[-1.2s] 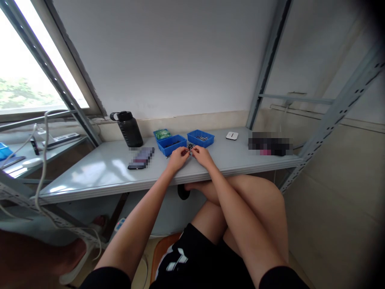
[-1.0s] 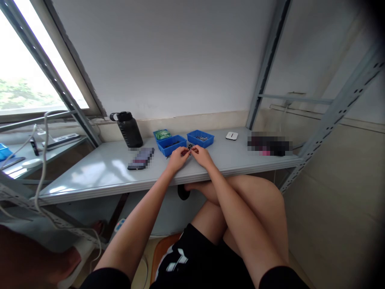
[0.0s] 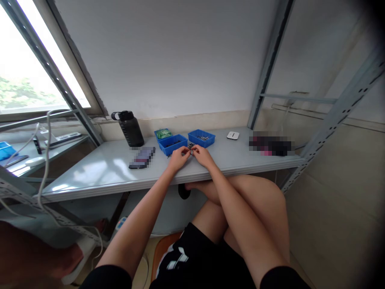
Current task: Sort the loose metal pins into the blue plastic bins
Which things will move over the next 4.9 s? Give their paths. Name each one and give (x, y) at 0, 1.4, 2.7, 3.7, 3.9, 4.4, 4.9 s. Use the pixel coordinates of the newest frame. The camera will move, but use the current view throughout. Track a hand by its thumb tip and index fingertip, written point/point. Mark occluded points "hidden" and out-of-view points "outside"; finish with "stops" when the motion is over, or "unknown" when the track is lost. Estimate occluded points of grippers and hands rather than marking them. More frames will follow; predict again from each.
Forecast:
small metal pin: (191, 151) (191, 151) (191, 151) (190, 150) (191, 150) (191, 150) (206, 136)
right hand: (193, 151)/(190, 150) (192, 150)/(192, 152) (191, 152)/(191, 154) (192, 150)/(191, 154) (191, 151)/(191, 155) (191, 150)/(190, 155) (207, 136)/(208, 134)

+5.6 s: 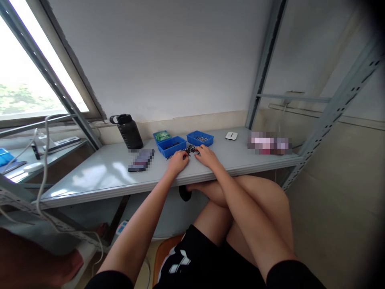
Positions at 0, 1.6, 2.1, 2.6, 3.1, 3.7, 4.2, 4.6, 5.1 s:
right hand: (196, 154)/(195, 152) (200, 152)/(198, 150) (203, 152)/(201, 152) (204, 152)/(204, 152) (200, 150)/(198, 151) (192, 153)/(189, 151) stops

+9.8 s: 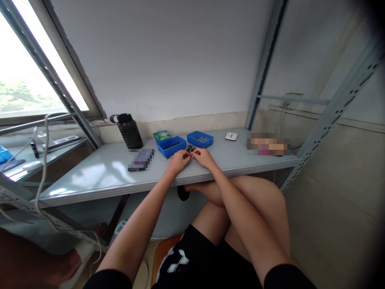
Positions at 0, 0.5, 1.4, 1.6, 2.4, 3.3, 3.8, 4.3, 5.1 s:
small metal pin: (191, 153) (189, 154) (174, 141) hidden hidden hidden hidden hidden hidden
left hand: (191, 156)/(190, 155) (190, 156)/(189, 154) (176, 142)/(173, 142) (176, 142)/(176, 142) (186, 159)/(185, 156) (188, 157)/(187, 155) (190, 152)/(189, 150) stops

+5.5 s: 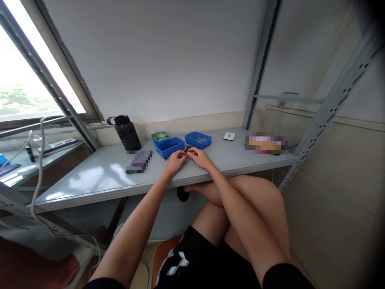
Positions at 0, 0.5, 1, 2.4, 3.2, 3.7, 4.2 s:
right hand: (188, 153)/(187, 152) (189, 157)/(188, 158) (190, 154)/(189, 159) (190, 153)/(189, 158) (190, 152)/(190, 156) (190, 153)/(190, 159) (189, 153)/(190, 160)

